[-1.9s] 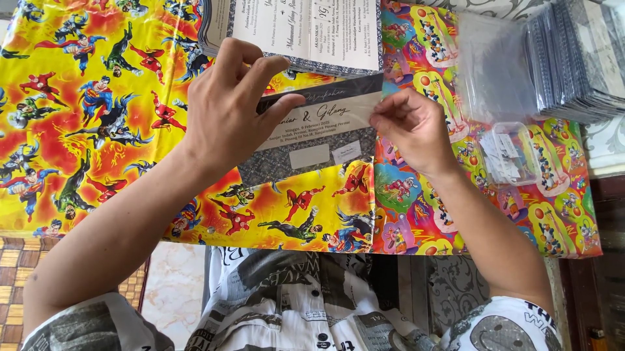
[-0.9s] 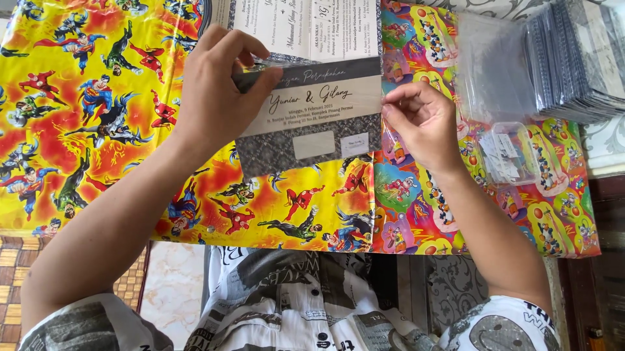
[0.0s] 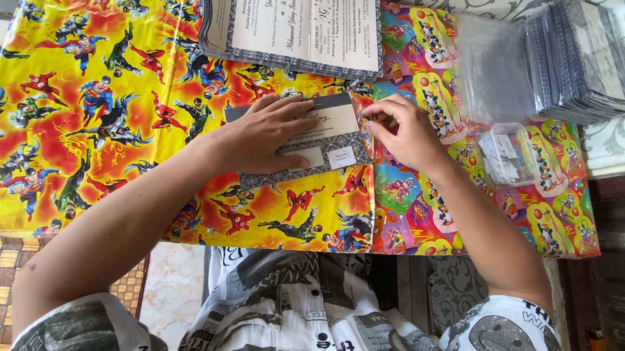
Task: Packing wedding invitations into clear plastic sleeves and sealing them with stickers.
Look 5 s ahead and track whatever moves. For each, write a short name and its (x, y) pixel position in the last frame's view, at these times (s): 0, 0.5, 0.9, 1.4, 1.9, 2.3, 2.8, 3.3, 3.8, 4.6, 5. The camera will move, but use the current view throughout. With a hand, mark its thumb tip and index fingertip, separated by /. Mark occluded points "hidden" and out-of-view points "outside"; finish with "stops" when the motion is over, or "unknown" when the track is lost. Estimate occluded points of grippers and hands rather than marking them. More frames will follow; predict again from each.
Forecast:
navy and cream invitation in clear sleeve with name label: (298, 139) (292, 138) (291, 139) (291, 138) (297, 146) (299, 141) (301, 148) (327, 148) (428, 48) (405, 52) (409, 49)
left hand: (311, 167)/(315, 123) (298, 170)/(316, 130) (324, 169)/(318, 126) (322, 171)/(318, 127) (325, 186)/(320, 140) (320, 155)/(315, 109) (319, 165)/(317, 103) (310, 122)/(289, 67) (271, 79)/(256, 46) (266, 84)/(248, 52) (242, 65)/(243, 52)
right hand: (371, 124)/(365, 115) (355, 135)/(349, 120) (345, 150)/(345, 120) (341, 151)/(347, 108) (353, 108)/(358, 100) (346, 123)/(349, 113) (346, 147)/(343, 131) (380, 153)/(375, 145) (447, 84)/(466, 59) (424, 85)/(439, 65) (411, 86)/(422, 64)

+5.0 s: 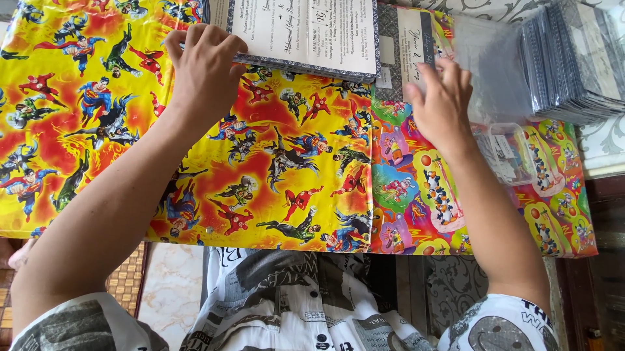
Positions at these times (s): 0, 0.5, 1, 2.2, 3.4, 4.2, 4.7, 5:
navy and cream invitation with scalloped flap: (293, 30) (294, 32) (299, 31) (324, 125) (320, 163) (342, 191) (326, 191) (312, 181)
left hand: (241, 66)/(242, 53) (227, 51)/(237, 55) (221, 48)/(244, 46) (258, 65)/(268, 39) (279, 123)/(288, 112) (318, 145)/(318, 139) (316, 142)/(309, 145) (300, 130)/(294, 135)
right hand: (409, 87)/(419, 65) (390, 95)/(408, 58) (383, 84)/(381, 70) (367, 111)/(380, 107) (391, 106)/(373, 112) (335, 137)/(336, 135) (335, 137)/(337, 140) (355, 127)/(356, 136)

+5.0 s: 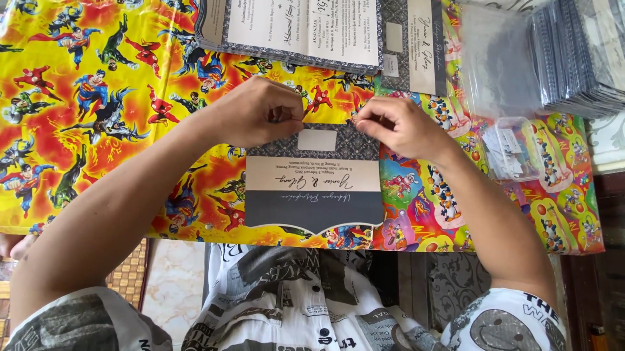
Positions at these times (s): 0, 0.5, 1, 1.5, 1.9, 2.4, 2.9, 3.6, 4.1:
navy and cream invitation with scalloped flap: (313, 176) (313, 175) (339, 191) (362, 181) (350, 183) (330, 167) (339, 99) (359, 101) (333, 130)
left hand: (302, 125)/(295, 130) (296, 125)/(287, 131) (320, 145)/(313, 149) (302, 135)/(299, 141) (318, 139)/(312, 135) (295, 115)/(283, 129) (286, 68)/(274, 85) (290, 85)/(308, 80) (278, 88)/(278, 88)
right hand: (359, 121)/(359, 131) (369, 107)/(371, 108) (333, 138)/(337, 139) (353, 124)/(356, 131) (341, 128)/(345, 135) (380, 108)/(385, 119) (392, 109)/(384, 95) (426, 85)/(407, 46) (380, 119)/(389, 127)

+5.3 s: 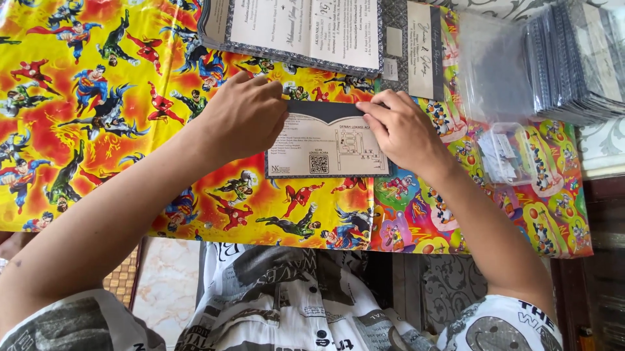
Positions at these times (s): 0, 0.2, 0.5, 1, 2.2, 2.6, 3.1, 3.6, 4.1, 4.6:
navy and cream invitation with scalloped flap: (327, 138) (324, 139) (325, 139) (330, 140) (330, 140) (330, 140) (329, 141) (331, 141) (312, 132) (311, 161)
left hand: (285, 115)/(271, 119) (280, 113)/(263, 111) (295, 116)/(299, 107) (306, 129)/(301, 111) (309, 134)/(302, 111) (302, 132)/(289, 111) (303, 133)/(300, 113) (303, 126)/(295, 114) (300, 132)/(269, 111) (325, 181)/(315, 116)
right hand: (363, 117)/(360, 109) (375, 116)/(371, 109) (358, 121)/(357, 112) (364, 117)/(365, 116) (355, 118)/(352, 111) (374, 114)/(373, 113) (351, 125)/(348, 118) (373, 116)/(374, 111) (342, 138)/(346, 126) (335, 167)/(323, 145)

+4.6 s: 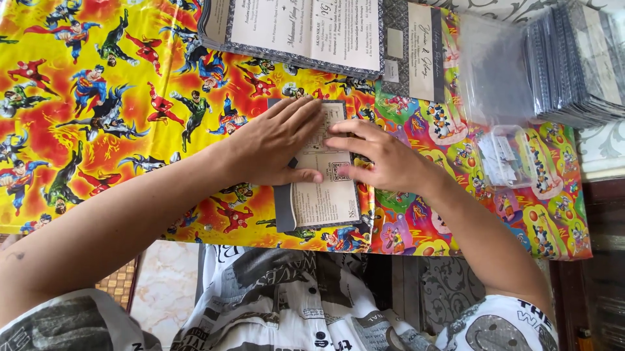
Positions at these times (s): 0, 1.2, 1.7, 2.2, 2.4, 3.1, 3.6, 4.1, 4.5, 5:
navy and cream invitation with scalloped flap: (313, 164) (314, 163) (320, 173) (320, 171) (316, 167) (291, 131) (290, 129) (291, 130) (288, 163) (293, 173)
empty clear plastic sleeve: hidden hidden hidden hidden hidden (496, 64) (498, 62) (493, 60) (493, 55) (344, 72)
left hand: (328, 184)/(318, 118) (318, 209)/(323, 112) (321, 220)/(336, 126) (314, 170)/(310, 84) (313, 159)/(298, 98) (285, 112)/(291, 77) (285, 111)/(291, 71) (286, 114)/(292, 71) (290, 145)/(303, 112) (315, 124)/(316, 112)
right hand: (338, 170)/(326, 147) (344, 203)/(346, 116) (352, 107)/(361, 87) (339, 145)/(350, 106) (356, 131)/(362, 122) (450, 94)/(472, 86) (480, 85)/(476, 87) (460, 82)/(470, 79) (481, 47)/(480, 54) (401, 96)/(402, 97)

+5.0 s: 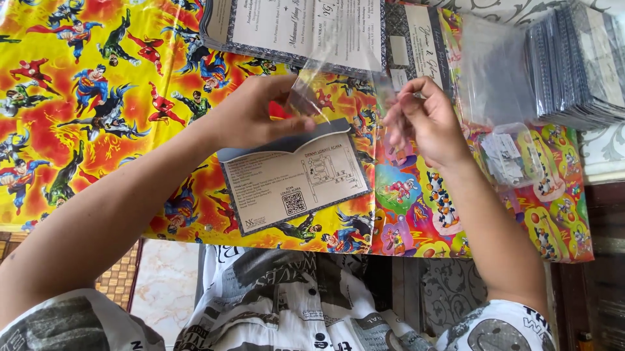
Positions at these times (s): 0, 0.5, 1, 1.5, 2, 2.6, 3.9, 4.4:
empty clear plastic sleeve: (344, 73) (348, 88) (349, 93) (347, 87) (344, 89) (341, 93) (348, 77) (351, 62)
left hand: (314, 126)/(315, 113) (301, 102)/(286, 98) (298, 108)/(300, 114) (295, 100)/(279, 102) (298, 90)/(297, 91) (266, 67)/(282, 91) (289, 72)/(293, 84) (270, 50)/(275, 59)
right hand: (401, 98)/(401, 99) (403, 90)/(403, 93) (409, 91)/(410, 88) (408, 99)/(412, 80) (402, 93)/(404, 95) (395, 93)/(396, 95) (383, 106)/(383, 109) (427, 73)/(427, 79)

